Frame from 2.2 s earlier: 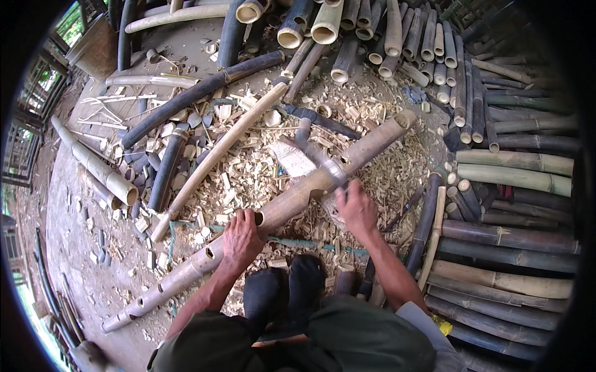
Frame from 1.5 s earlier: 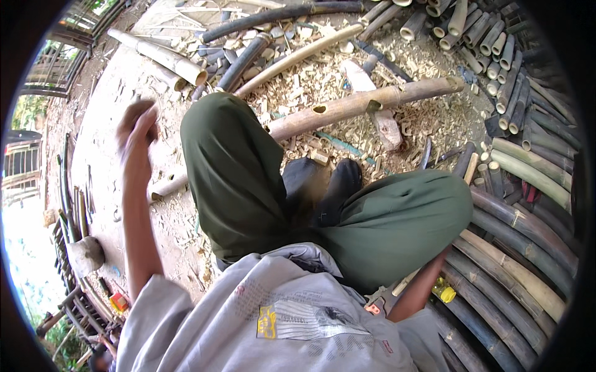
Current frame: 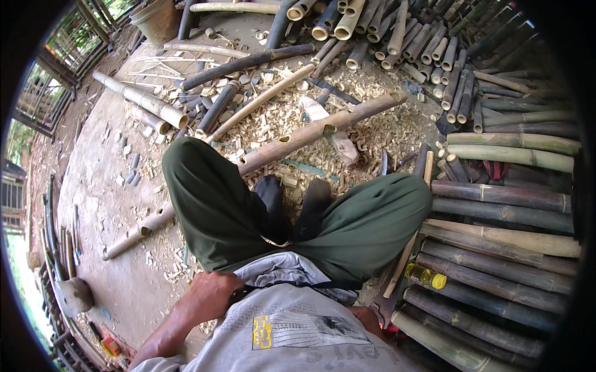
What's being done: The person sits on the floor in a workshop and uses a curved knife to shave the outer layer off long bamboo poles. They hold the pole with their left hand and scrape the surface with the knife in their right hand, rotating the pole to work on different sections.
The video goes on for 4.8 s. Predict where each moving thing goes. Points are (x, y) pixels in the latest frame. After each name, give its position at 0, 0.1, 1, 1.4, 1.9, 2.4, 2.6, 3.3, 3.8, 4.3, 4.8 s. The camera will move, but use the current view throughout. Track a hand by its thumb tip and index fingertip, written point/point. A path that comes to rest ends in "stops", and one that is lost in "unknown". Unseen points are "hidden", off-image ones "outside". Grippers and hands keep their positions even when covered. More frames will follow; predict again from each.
long bamboo pole with cut holes: (261, 156) (261, 156) (261, 156) (261, 156) (261, 156) (261, 156) (261, 156) (279, 150) (299, 141) stops
curved knife with dark handle: (384, 164) (384, 164) (384, 164) (384, 164) (384, 164) (384, 164) (384, 164) (380, 160) (384, 157) (387, 155) (359, 98)
left hand: (233, 294)/(240, 289) (231, 295)/(238, 291) (224, 306)/(234, 303) (278, 284)/(273, 284) (230, 289)/(230, 292) (216, 312)/(222, 311) (172, 260)/(177, 256) (247, 187)/(238, 166) (276, 175)/(266, 157) (277, 176)/(269, 154) (277, 175)/(265, 160)
right hand: (341, 323)/(336, 313) (340, 324)/(334, 314) (344, 323)/(336, 316) (351, 325)/(346, 324) (367, 328)/(361, 328) (358, 334)/(350, 331) (389, 290)/(392, 285) (372, 199)/(391, 191) (371, 199)/(389, 192) (380, 193)/(391, 195) (372, 139)/(377, 133)

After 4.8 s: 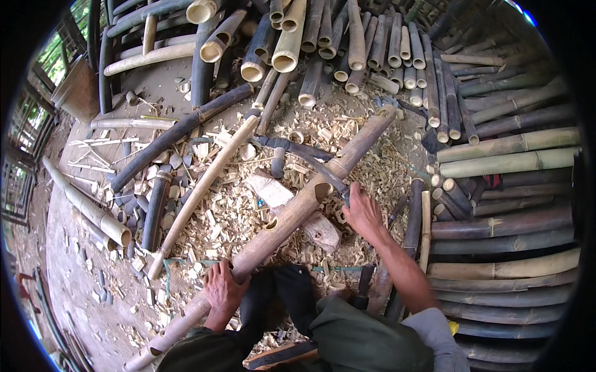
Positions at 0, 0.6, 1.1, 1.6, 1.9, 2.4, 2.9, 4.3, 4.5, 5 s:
long bamboo pole with cut holes: (261, 245) (259, 245) (257, 244) (255, 243) (259, 242) (263, 235) (267, 230) stops
curved knife with dark handle: (327, 174) (353, 157) (351, 172) (337, 172) (322, 176) (333, 174) (335, 181) (342, 180) (366, 167) (343, 182)
left hand: (247, 278)/(228, 264) (245, 279)/(227, 268) (241, 284)/(224, 266) (236, 282)/(219, 265) (255, 266)/(231, 236) (277, 236)/(267, 220) (279, 241)/(266, 215) (276, 246)/(264, 229) (277, 246)/(265, 229) (277, 243)/(263, 221)
right hand: (351, 200)/(356, 191) (359, 186)/(364, 178) (355, 187)/(357, 181) (343, 193)/(348, 181) (345, 194)/(347, 183) (348, 192)/(352, 183) (342, 196)/(349, 182) (349, 195)/(352, 185) (362, 183)/(367, 177) (347, 197)/(354, 184)

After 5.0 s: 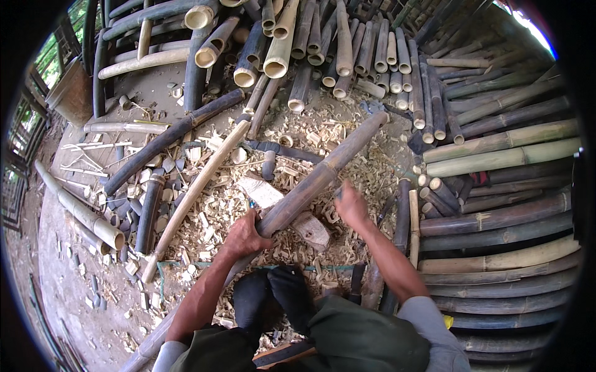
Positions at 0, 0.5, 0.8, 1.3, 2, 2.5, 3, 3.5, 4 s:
long bamboo pole with cut holes: (264, 229) (268, 229) (268, 228) (270, 226) (253, 241) (288, 207) (273, 227) (277, 223) (278, 222)
curved knife with dark handle: (333, 180) (339, 174) (330, 179) (313, 182) (336, 219) (337, 218) (319, 199) (296, 200) (304, 196)
left hand: (271, 243)/(256, 222) (276, 244)/(262, 223) (273, 243)/(262, 228) (266, 238)/(261, 223) (225, 290)/(210, 273) (279, 250)/(258, 211) (260, 266)/(243, 251) stops
right hand: (338, 198)/(344, 186) (347, 187)/(349, 175) (338, 192)/(340, 185) (332, 195)/(335, 189) (316, 241)/(332, 234) (315, 242)/(335, 235) (326, 223)/(331, 223) (309, 213)/(319, 218) (311, 211)/(319, 216)

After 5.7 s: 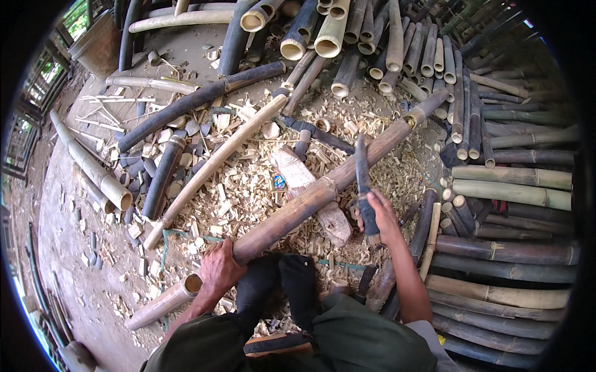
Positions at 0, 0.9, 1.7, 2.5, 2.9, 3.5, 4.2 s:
curved knife with dark handle: (362, 181) (338, 185) (353, 181) (334, 182) (339, 187) (309, 204) (346, 185)
right hand: (368, 195)/(360, 195) (347, 202)/(339, 207) (358, 194)/(352, 199) (349, 197)/(344, 204) (349, 199)/(344, 203) (330, 218)/(325, 221) (350, 197)/(344, 200)

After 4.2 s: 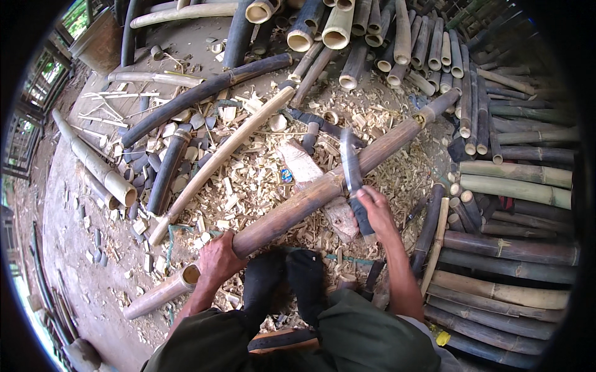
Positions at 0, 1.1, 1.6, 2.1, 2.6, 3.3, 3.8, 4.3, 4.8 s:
long bamboo pole with cut holes: (300, 206) (298, 202) (300, 203) (318, 192) stops
curved knife with dark handle: (353, 179) (390, 175) (346, 170) (350, 165) (337, 177) (305, 201) (314, 192) (322, 183) (326, 182)
left hand: (242, 257)/(234, 239) (246, 257)/(236, 230) (277, 229)/(266, 214) (283, 234)/(269, 214) (285, 238)/(268, 214) (279, 240)/(267, 217) (279, 241)/(268, 216) (274, 232)/(272, 219) (267, 247)/(251, 216)
right hand: (357, 191)/(350, 193) (368, 199)/(374, 193) (345, 195)/(350, 200) (346, 192)/(355, 197) (345, 195)/(350, 203) (324, 215)/(335, 211) (327, 207)/(337, 211) (325, 206)/(339, 206) (333, 206)/(346, 204)

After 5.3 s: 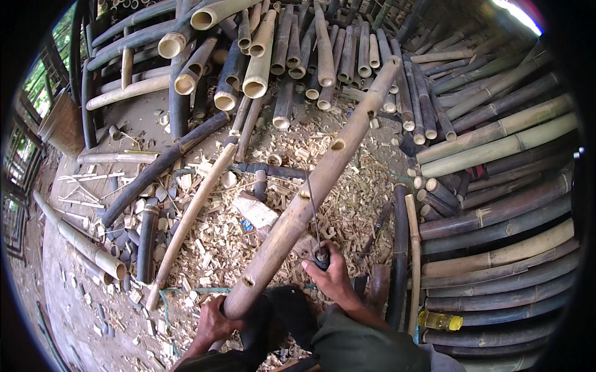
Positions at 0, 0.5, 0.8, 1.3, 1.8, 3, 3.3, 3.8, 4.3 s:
curved knife with dark handle: (315, 223) (347, 213) (351, 225) (336, 215) (337, 216) (294, 221) (272, 234) (282, 230) (287, 222)
left hand: (243, 322)/(229, 305) (290, 192)/(269, 168) (238, 300)/(214, 271) (250, 282)/(230, 264) (259, 285)/(239, 267) (256, 289)/(236, 276) (254, 294)/(235, 274) (258, 285)/(237, 271) (255, 291)/(237, 270)
right hand: (304, 262)/(314, 255) (322, 245)/(325, 242) (331, 251)/(333, 251) (325, 248)/(329, 237) (342, 234)/(329, 236) (301, 238)/(312, 233) (294, 249)/(307, 242) (305, 237)/(316, 236) (301, 241)/(313, 234)

